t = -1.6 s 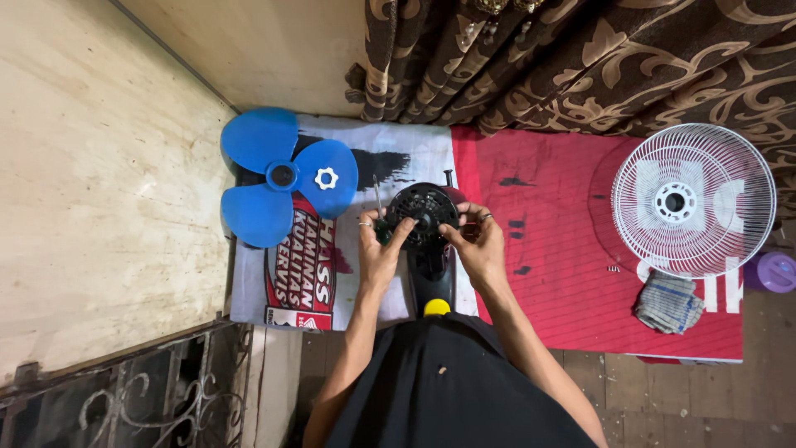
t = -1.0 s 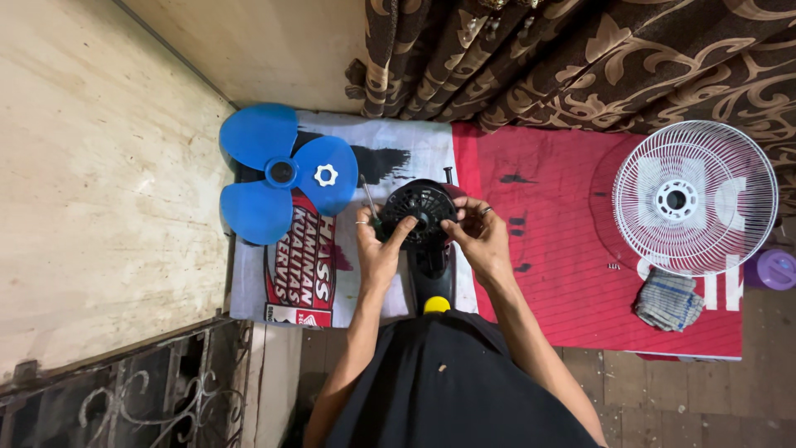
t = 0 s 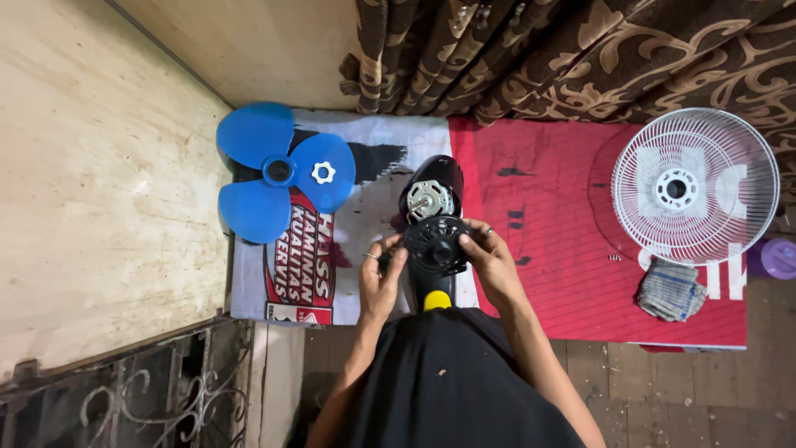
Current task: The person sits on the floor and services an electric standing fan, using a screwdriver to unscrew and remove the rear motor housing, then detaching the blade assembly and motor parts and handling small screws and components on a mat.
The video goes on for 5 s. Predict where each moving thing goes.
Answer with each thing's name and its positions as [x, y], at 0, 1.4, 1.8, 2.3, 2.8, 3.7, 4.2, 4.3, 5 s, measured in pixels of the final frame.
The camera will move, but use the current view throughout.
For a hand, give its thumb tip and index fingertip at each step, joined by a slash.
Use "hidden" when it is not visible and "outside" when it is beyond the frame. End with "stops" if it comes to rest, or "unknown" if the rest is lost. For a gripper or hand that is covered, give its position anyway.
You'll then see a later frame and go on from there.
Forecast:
round black vented motor cover plate: [438, 244] [451, 281] [479, 266] [562, 258] [572, 268] [569, 196] [572, 159] [576, 156] [584, 148]
green-handled screwdriver: [384, 259] [401, 306] [439, 300] [512, 306] [550, 294] [514, 213] [519, 183] [524, 180] [540, 177]
left hand: [401, 251]/[400, 240] [420, 295]/[417, 285] [459, 286]/[448, 282] [531, 289]/[527, 281] [576, 286]/[549, 266] [537, 206]/[525, 204] [540, 166]/[528, 164] [543, 163]/[532, 160] [554, 165]/[543, 148]
right hand: [464, 238]/[462, 224] [486, 264]/[474, 263] [513, 271]/[501, 257] [586, 248]/[543, 247] [570, 261]/[551, 247] [575, 204]/[582, 193] [544, 180]/[577, 158] [542, 174]/[577, 152] [546, 163]/[590, 143]

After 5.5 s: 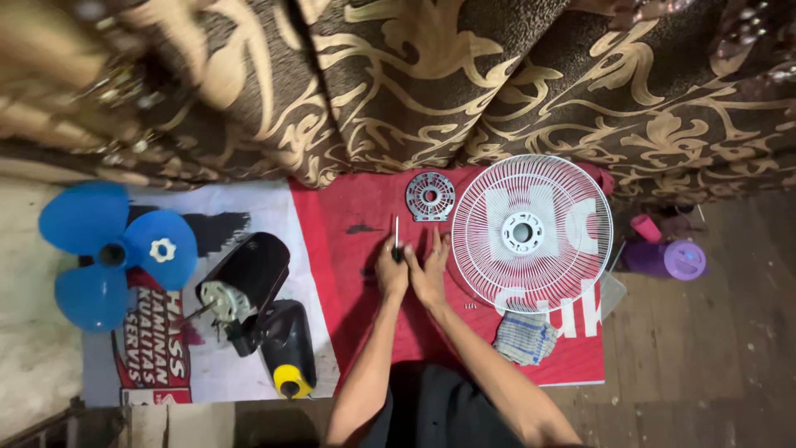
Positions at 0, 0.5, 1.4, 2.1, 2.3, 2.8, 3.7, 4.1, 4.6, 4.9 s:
black cup-shaped motor housing: [251, 268] [251, 268] [251, 268] [255, 259] [257, 256] [258, 253] [284, 231] [311, 246] [326, 269] [331, 281]
green-handled screwdriver: [397, 243] [374, 330] [218, 316] [235, 304] [238, 307] [236, 309] [235, 304] [236, 299] [231, 307] [224, 323]
left hand: [412, 234]/[396, 218] [385, 326]/[382, 313] [229, 295]/[218, 288] [248, 287]/[244, 290] [252, 289]/[248, 294] [248, 292]/[243, 292] [248, 288]/[243, 290] [247, 288]/[242, 286] [245, 289]/[231, 279] [243, 304]/[207, 292]
right hand: [400, 239]/[438, 214] [390, 287]/[412, 258] [309, 262]/[321, 245] [291, 255]/[326, 220] [290, 260]/[332, 225] [308, 234]/[307, 230] [345, 211]/[356, 194] [366, 227]/[370, 218] [376, 257]/[386, 241] [379, 268]/[389, 251]

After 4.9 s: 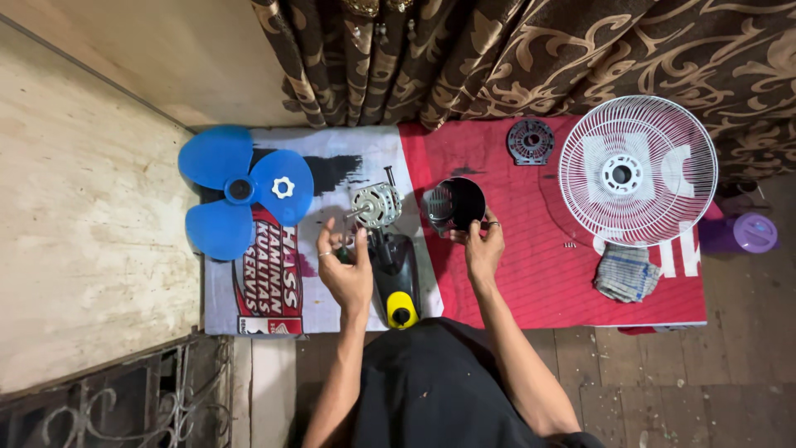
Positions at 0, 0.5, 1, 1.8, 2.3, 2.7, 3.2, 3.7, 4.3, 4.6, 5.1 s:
black cup-shaped motor housing: [454, 205] [457, 207] [484, 223] [496, 202] [527, 200] [475, 177] [471, 207] [495, 233] [509, 232] stops
green-handled screwdriver: [346, 249] [398, 269] [448, 273] [464, 244] [456, 194] [444, 229] [452, 256] [472, 283] [439, 279] [486, 283] [555, 263]
left hand: [364, 232]/[332, 220] [416, 256]/[396, 242] [431, 215]/[450, 228] [436, 190]/[456, 186] [514, 226]/[462, 173] [407, 181]/[421, 178] [412, 214]/[440, 213] [434, 235]/[473, 235] [439, 256]/[442, 266] [503, 256]/[497, 256] [560, 260]/[560, 239]
right hand: [475, 214]/[481, 200] [491, 224]/[486, 209] [498, 254]/[513, 233] [527, 226]/[516, 210] [529, 203]/[505, 194] [542, 204]/[505, 193] [573, 212]/[530, 194] [556, 231]/[528, 215] [578, 234]/[531, 226] [615, 226]/[544, 214] [630, 226]/[558, 206]

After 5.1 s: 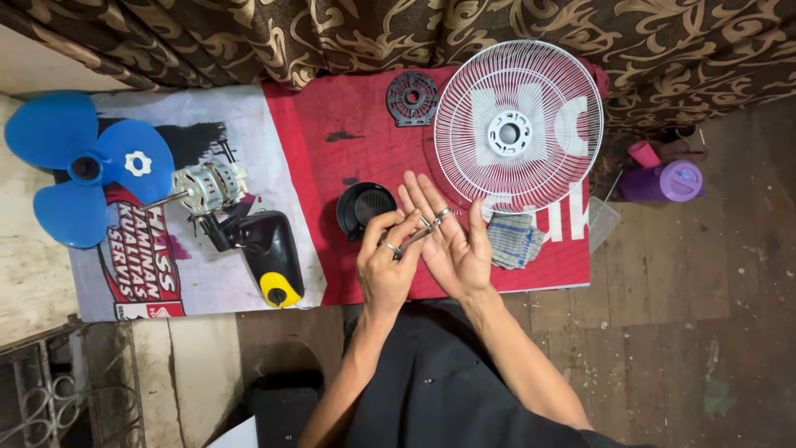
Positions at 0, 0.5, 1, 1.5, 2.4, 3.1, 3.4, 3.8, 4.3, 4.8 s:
green-handled screwdriver: [413, 239] [383, 238] [374, 245] [325, 253] [257, 279] [235, 276] [252, 282] [273, 287] [271, 273] [276, 260]
small silver screw: [422, 230] [411, 218] [397, 227] [358, 225] [298, 259] [278, 254] [290, 263] hidden hidden hidden
left hand: [422, 235]/[415, 213] [400, 217]/[401, 207] [388, 231]/[386, 215] [342, 227]/[341, 217] [279, 265]/[276, 253] [262, 264]/[255, 251] [272, 281]/[267, 265] [281, 290]/[286, 275] [283, 261]/[279, 253] [293, 255]/[286, 250]
right hand: [480, 198]/[416, 176] [460, 191]/[409, 174] [439, 197]/[380, 178] [374, 215]/[367, 185] [301, 265]/[309, 188] [271, 264]/[272, 194] [285, 277]/[279, 216] [288, 287]/[284, 238] [304, 241]/[284, 234] [311, 230]/[297, 221]

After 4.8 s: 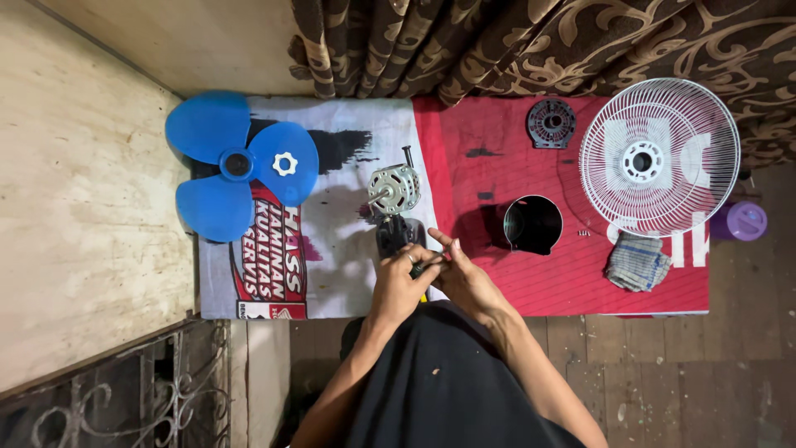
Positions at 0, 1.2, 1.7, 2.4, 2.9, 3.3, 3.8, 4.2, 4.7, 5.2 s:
green-handled screwdriver: [422, 268] [395, 321] [362, 307] [327, 278] [319, 265] [312, 257] [336, 269] [390, 284] [415, 278] [421, 270]
small silver screw: hidden [422, 307] [384, 289] [340, 259] [336, 246] [329, 240] [360, 251] [425, 269] [470, 272] [468, 264]
left hand: [440, 264]/[434, 258] [415, 299]/[410, 297] [388, 290]/[377, 291] [351, 262]/[339, 261] [348, 254]/[337, 249] [343, 246]/[335, 245] [366, 257]/[358, 255] [420, 271]/[412, 271] [456, 276]/[450, 274] [444, 265]/[447, 263]
right hand: [457, 241]/[427, 232] [432, 281]/[424, 294] [408, 258]/[410, 291] [386, 243]/[372, 261] [379, 235]/[369, 252] [373, 242]/[364, 253] [395, 246]/[388, 268] [449, 253]/[433, 272] [487, 267]/[473, 276] [460, 271]/[460, 259]

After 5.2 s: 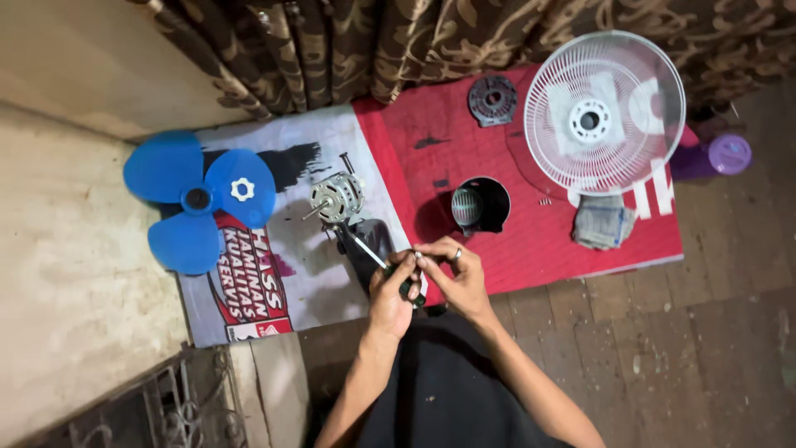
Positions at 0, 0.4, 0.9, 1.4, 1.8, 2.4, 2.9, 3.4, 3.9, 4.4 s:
green-handled screwdriver: [387, 266] [383, 259] [421, 258] [505, 265] [522, 254] [510, 217] [508, 218] [498, 287] [415, 233] [333, 268]
small silver screw: [418, 255] [420, 250] [458, 255] [530, 257] [545, 247] [531, 208] stops
left hand: [408, 257]/[411, 255] [411, 256]/[410, 255] [449, 259]/[440, 257] [521, 269]/[514, 252] [531, 260]/[526, 247] [519, 217]/[511, 204] [524, 219]/[510, 200] [505, 281]/[497, 277] [431, 228]/[420, 212] [345, 263]/[337, 247]
right hand: [422, 261]/[419, 249] [424, 261]/[428, 245] [460, 259]/[455, 251] [516, 262]/[510, 257] [525, 251]/[524, 231] [518, 241]/[520, 224] [520, 241]/[521, 220] [514, 230]/[513, 213] [515, 181]/[521, 169] [429, 231]/[429, 220]

